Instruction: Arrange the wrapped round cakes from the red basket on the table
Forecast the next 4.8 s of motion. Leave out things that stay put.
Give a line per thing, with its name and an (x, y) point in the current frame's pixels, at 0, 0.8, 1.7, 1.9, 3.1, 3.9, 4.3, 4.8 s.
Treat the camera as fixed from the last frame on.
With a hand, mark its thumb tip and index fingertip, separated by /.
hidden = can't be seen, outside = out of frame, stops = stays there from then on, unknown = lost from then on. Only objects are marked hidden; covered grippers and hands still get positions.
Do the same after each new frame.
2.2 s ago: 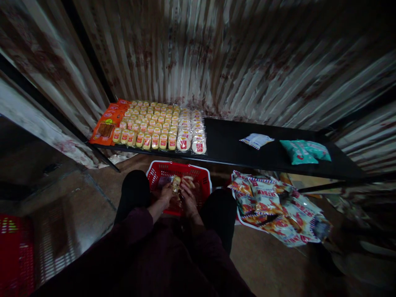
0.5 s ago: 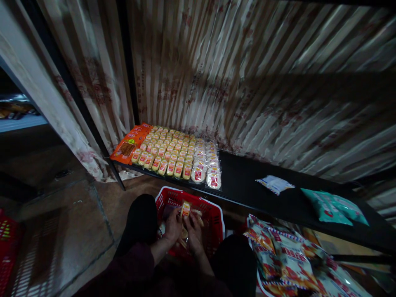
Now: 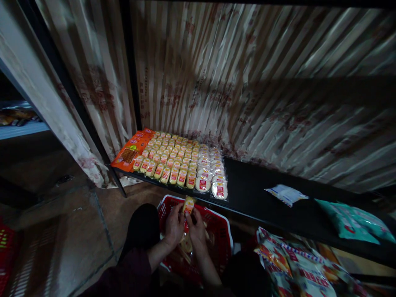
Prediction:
yellow wrapped cake with red label: (189, 205) (187, 193) (190, 189) (190, 187) (190, 183) (189, 180) stops
left hand: (182, 215)/(185, 206) (182, 202)/(183, 193) (184, 199)/(187, 190) (184, 197)/(188, 188) (186, 195)/(191, 187) (185, 193)/(189, 186) (184, 192)/(189, 184) (184, 191)/(189, 182)
right hand: (187, 213)/(188, 207) (187, 200)/(189, 194) (191, 195)/(194, 188) (191, 192)/(194, 186) (192, 192)/(195, 183) (192, 191)/(191, 180) (191, 190)/(190, 179) (189, 188)/(190, 178)

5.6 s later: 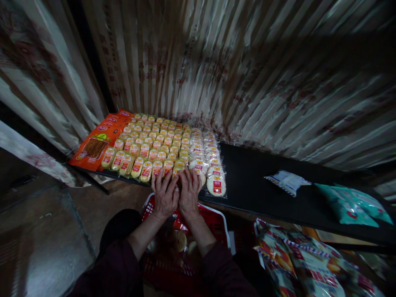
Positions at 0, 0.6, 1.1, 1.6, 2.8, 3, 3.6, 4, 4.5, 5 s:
left hand: (175, 188)/(178, 177) (176, 186)/(178, 176) (176, 186)/(180, 175) (178, 187)/(179, 173) (179, 183)/(179, 171) stops
right hand: (179, 185)/(179, 172) (181, 189)/(181, 173) (183, 181)/(187, 166) (182, 172)/(186, 159) stops

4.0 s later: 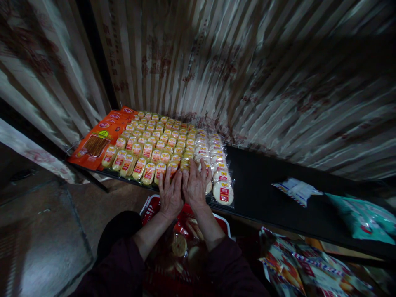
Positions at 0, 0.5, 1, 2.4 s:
right hand: (186, 171)/(189, 161) (186, 171)/(189, 160) (186, 174)/(192, 161) (188, 190)/(186, 179)

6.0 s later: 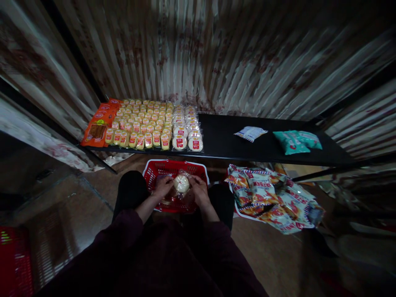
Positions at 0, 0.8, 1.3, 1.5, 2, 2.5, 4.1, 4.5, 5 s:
white round cake in clear wrapper: (181, 183) (182, 185) (184, 180) (180, 180) (183, 183) (181, 181) (183, 181) (185, 173) (184, 161)
left hand: (172, 182)/(175, 180) (173, 181)/(176, 183) (179, 185)/(181, 184) (186, 195)/(189, 192) (172, 186)/(174, 183) (176, 186)/(175, 186) (175, 173)/(176, 174) (179, 164)/(180, 167) (178, 162)/(175, 154)

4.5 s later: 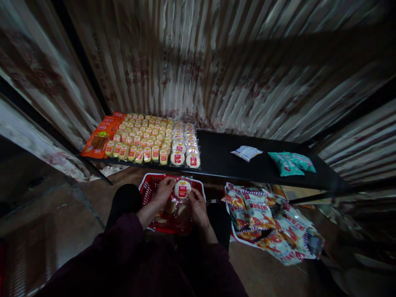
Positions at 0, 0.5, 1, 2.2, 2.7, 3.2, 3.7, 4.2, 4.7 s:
white round cake in clear wrapper: (182, 190) (181, 178) (181, 167) (179, 160) stops
left hand: (176, 180)/(176, 183) (175, 178)/(173, 170) (176, 168)/(173, 159) (176, 174)/(181, 165) (177, 174)/(182, 163) (177, 173)/(181, 162) (177, 174)/(181, 163) (179, 175)/(183, 164) (179, 177)/(183, 164)
right hand: (188, 191)/(188, 189) (187, 178)/(187, 176) (186, 171)/(189, 166) (184, 166)/(185, 165) (192, 165)/(196, 157) (190, 163)/(195, 154) (189, 163)/(194, 155) stops

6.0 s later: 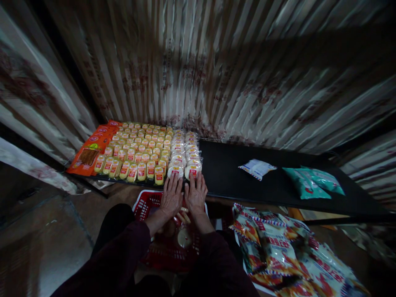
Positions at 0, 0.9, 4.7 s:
left hand: (181, 193)/(182, 179) (180, 196)/(183, 182) (166, 235)/(162, 221)

